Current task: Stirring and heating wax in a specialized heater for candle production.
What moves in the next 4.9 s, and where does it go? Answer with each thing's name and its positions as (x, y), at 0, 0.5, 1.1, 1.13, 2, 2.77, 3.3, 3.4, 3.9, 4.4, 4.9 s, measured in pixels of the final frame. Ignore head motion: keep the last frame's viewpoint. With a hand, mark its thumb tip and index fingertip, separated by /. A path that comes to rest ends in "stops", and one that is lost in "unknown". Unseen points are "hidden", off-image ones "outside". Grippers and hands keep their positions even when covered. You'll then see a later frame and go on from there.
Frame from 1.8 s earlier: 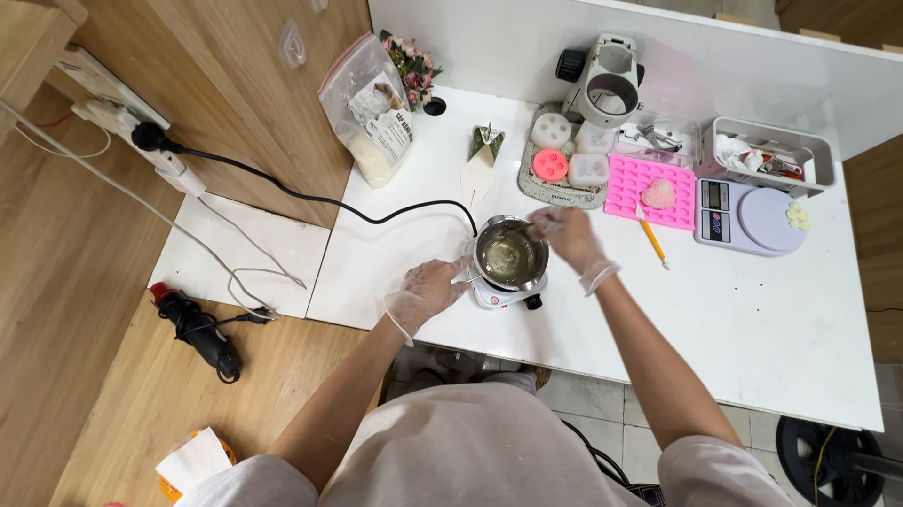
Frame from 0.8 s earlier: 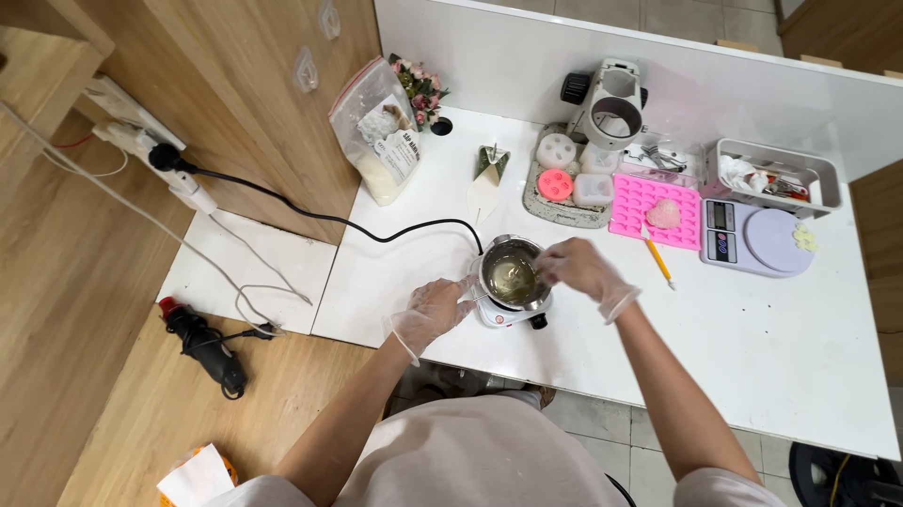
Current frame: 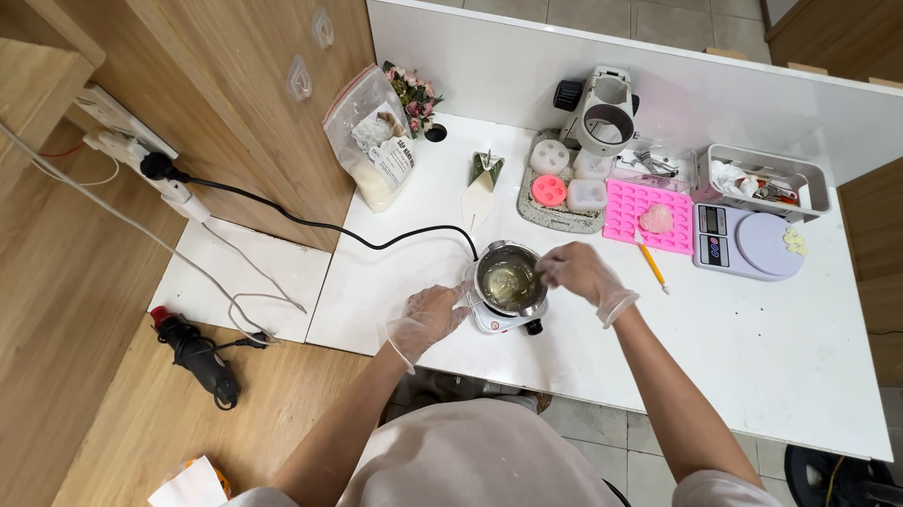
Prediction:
small metal stirring spoon: (535, 277) (533, 260) (531, 279) (537, 271) (530, 264) (524, 266) (524, 271) (531, 256) (514, 261) (538, 281) (540, 270)
right hand: (540, 265)/(535, 270) (545, 251)/(536, 255) (535, 270)/(530, 272) (542, 269)/(537, 267) (536, 259)/(530, 258) (530, 256)/(523, 263) (527, 257)/(523, 268) (536, 246)/(530, 251) (523, 246)/(516, 254) (545, 262)/(537, 272) (547, 257)/(537, 259)

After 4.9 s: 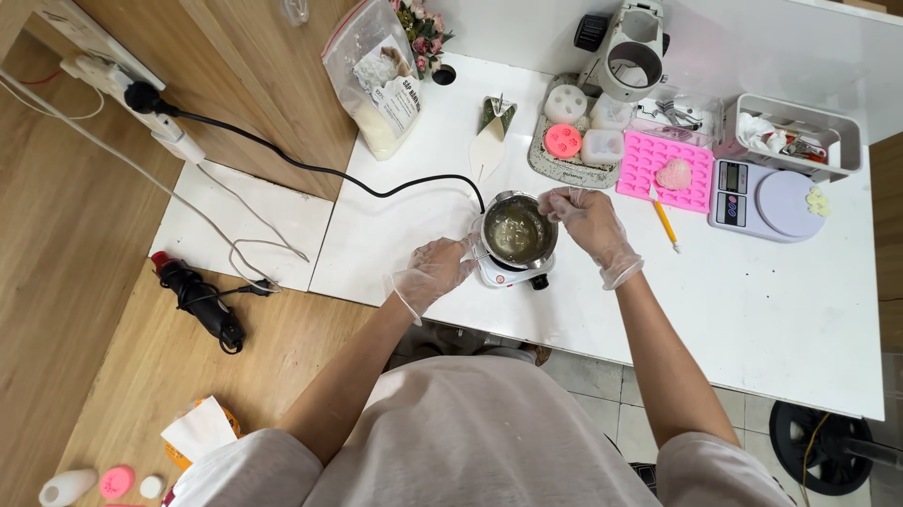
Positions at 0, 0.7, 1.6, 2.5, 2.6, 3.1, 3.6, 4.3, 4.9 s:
small metal stirring spoon: (543, 215) (534, 226) (535, 224) (527, 217) (532, 213) (524, 217) (531, 218) (542, 220) (540, 232)
right hand: (552, 202)/(541, 204) (538, 216)/(530, 213) (541, 216)/(533, 213) (541, 218)/(530, 210) (540, 219)/(532, 209) (535, 217)/(527, 209) (546, 232)/(541, 220) (552, 221)/(549, 217) (551, 223)/(545, 223)

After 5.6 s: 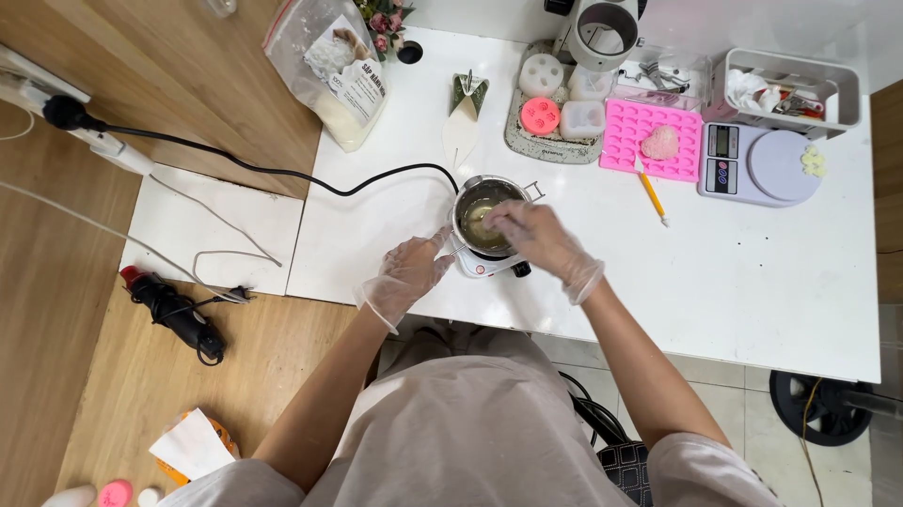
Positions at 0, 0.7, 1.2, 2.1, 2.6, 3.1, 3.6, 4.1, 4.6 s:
small metal stirring spoon: (490, 218) (508, 202) (506, 212) (504, 213) (512, 211) (526, 185) (527, 195) (509, 197) (511, 210)
left hand: (448, 260)/(447, 231) (452, 262)/(450, 232) (460, 259)/(456, 231) (461, 261)/(458, 230) (459, 261)/(457, 230) (462, 259)/(459, 231) (460, 251)/(455, 222) (459, 242)/(453, 209) (459, 245)/(454, 218)
right hand: (500, 221)/(489, 223) (513, 201)/(502, 207) (509, 188)/(504, 201) (497, 187)/(495, 203) (504, 194)/(517, 211) (527, 170)/(526, 179) (524, 196)/(535, 206) (515, 205)/(517, 204) (512, 209)/(528, 222)

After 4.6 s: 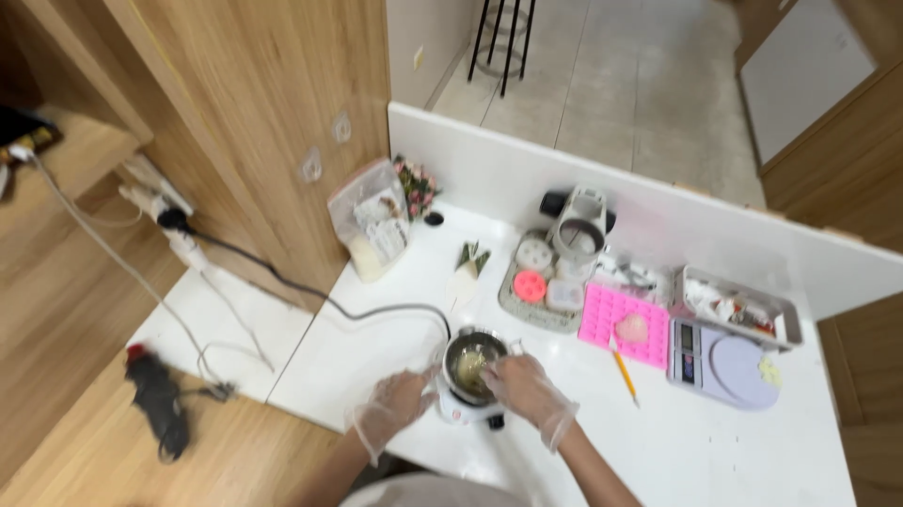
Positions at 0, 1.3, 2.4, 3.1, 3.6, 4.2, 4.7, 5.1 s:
small metal stirring spoon: (485, 369) (508, 369) (504, 368) (504, 367) (498, 365) stops
right hand: (486, 368)/(499, 384) (510, 380)/(507, 375) (508, 376)/(507, 375) (504, 373)/(503, 371) (504, 369)/(503, 372) stops

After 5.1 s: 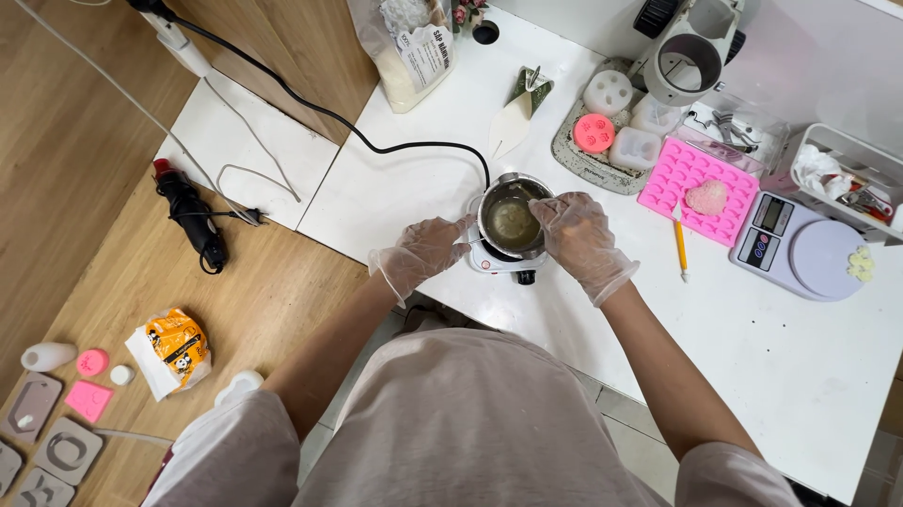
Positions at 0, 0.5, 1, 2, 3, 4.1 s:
left hand: (464, 246)/(471, 218) (464, 246)/(470, 219) (462, 246)/(470, 218) (460, 240)/(470, 210) (455, 210)/(474, 192) (440, 220)/(463, 202)

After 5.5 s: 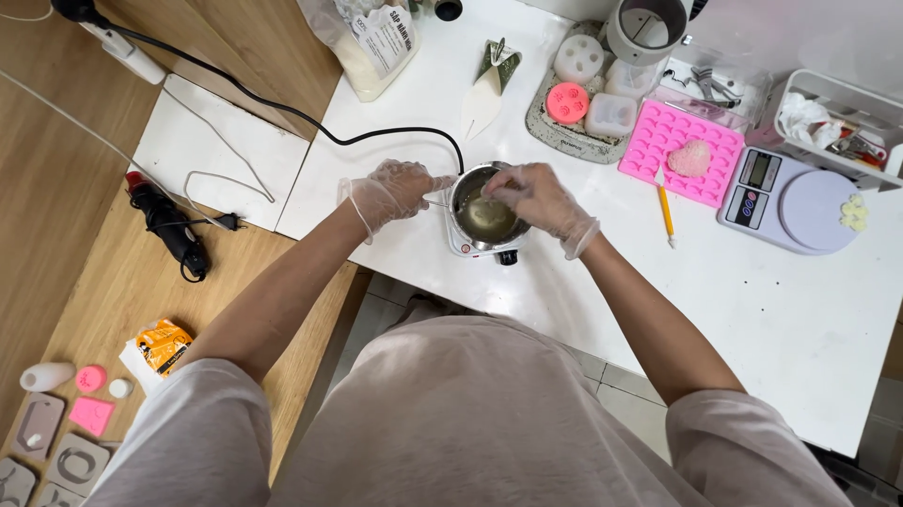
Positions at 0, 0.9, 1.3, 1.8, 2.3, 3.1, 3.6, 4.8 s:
small metal stirring spoon: (484, 196) (480, 212) (525, 211) (501, 223) (502, 221) (510, 221) (514, 220) (512, 210)
left hand: (426, 208)/(449, 180) (429, 209)/(452, 181) (432, 218)/(450, 185) (433, 221)/(449, 189) (433, 221)/(450, 192) (435, 224)/(451, 193) (436, 225)/(452, 194) (439, 237)/(442, 204)
right hand: (494, 198)/(489, 194) (497, 202)/(491, 208) (535, 213)/(527, 213) (509, 219)/(503, 221) (509, 214)/(505, 222) (513, 217)/(516, 225) (512, 216)/(512, 214) (519, 218)/(519, 216)

